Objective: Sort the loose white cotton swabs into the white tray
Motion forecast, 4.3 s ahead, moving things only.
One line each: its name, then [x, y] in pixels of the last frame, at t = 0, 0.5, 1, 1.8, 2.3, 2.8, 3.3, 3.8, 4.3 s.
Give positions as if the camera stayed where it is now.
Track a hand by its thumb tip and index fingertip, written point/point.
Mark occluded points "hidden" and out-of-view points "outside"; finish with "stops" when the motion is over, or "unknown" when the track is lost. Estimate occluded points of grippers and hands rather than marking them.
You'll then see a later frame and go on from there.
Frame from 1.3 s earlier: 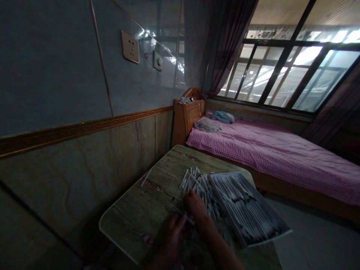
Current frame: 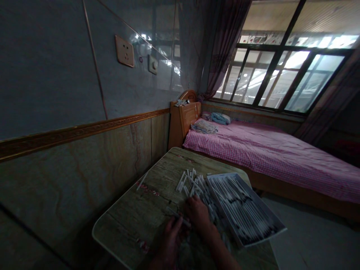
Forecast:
right hand: [188, 206]/[187, 205] [181, 210]/[179, 209] [185, 213]/[182, 212] [191, 210]/[186, 208] [192, 222]/[189, 220] [195, 227]/[192, 225] [195, 228]/[190, 226] [195, 231]/[189, 218] [196, 226]/[193, 222]

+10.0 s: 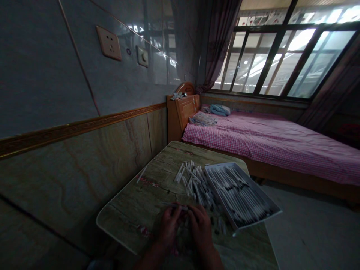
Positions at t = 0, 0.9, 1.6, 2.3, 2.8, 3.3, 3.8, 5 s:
right hand: [190, 212]/[186, 208] [190, 212]/[186, 206] [193, 212]/[189, 210] [192, 212]/[188, 211] [192, 211]/[188, 213] [192, 211]/[191, 218] [192, 212]/[187, 211] [192, 213]/[188, 212]

